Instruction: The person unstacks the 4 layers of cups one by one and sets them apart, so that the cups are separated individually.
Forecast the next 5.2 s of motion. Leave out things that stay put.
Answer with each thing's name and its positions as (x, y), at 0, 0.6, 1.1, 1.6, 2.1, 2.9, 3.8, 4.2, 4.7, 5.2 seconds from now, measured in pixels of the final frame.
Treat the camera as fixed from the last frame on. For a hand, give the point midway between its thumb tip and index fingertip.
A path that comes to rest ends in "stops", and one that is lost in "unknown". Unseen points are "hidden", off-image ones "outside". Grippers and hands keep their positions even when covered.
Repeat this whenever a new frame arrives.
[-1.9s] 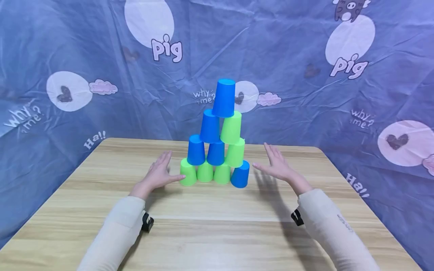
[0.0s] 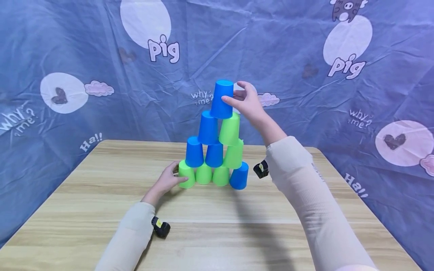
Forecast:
blue plastic cup: (222, 99) (222, 99) (222, 97) (229, 91) (252, 87) (284, 117) (295, 151) (301, 157) (300, 160) (302, 161)
right hand: (235, 88) (227, 90) (227, 88) (235, 81) (260, 77) (294, 110) (305, 146) (310, 151) (311, 155) (314, 156)

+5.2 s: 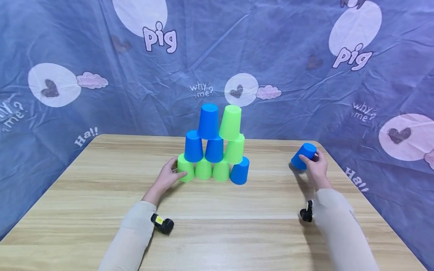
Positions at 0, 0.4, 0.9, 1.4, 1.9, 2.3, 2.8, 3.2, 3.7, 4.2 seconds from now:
blue plastic cup: (304, 157) (302, 156) (299, 155) (295, 155) stops

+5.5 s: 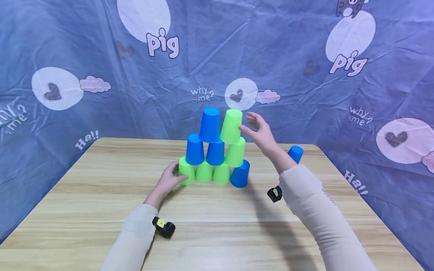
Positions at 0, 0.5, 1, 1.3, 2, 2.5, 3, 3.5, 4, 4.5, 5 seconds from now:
green plastic cup: (231, 126) (232, 126) (231, 126) (231, 126) (240, 121) (259, 123) (274, 134) (278, 148) (283, 160) (295, 169) (311, 170)
right hand: (249, 119) (241, 121) (238, 122) (237, 122) (247, 117) (267, 119) (281, 129) (285, 144) (292, 157) (305, 166) (321, 169)

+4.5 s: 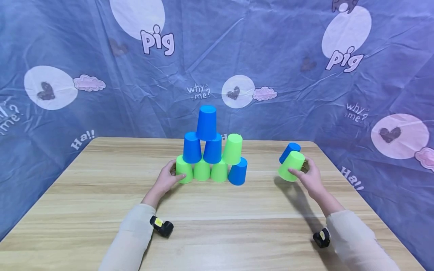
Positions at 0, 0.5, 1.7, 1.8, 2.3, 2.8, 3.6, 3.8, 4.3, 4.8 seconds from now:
green plastic cup: (292, 166) (308, 167) (318, 162) stops
right hand: (302, 163) (318, 165) (331, 161) (332, 161) (332, 162) (330, 161) (331, 162) (332, 162) (333, 158) (335, 149)

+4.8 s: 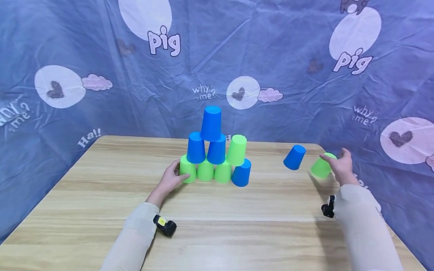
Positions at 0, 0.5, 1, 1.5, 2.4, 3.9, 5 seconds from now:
right hand: (341, 152) (340, 139) (327, 129) (301, 125) (267, 119) (221, 115) (217, 116)

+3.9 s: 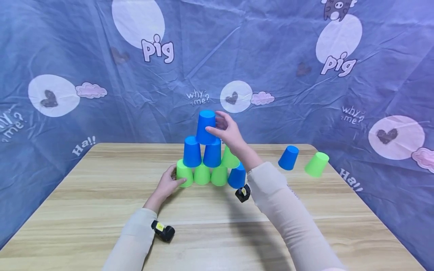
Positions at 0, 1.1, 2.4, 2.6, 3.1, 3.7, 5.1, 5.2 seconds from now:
blue plastic cup: (206, 126) (206, 126) (253, 113) (262, 112) (271, 121) (271, 134) (264, 153) (264, 153)
right hand: (216, 119) (212, 120) (261, 106) (271, 106) (282, 116) (281, 129) (274, 148) (274, 149)

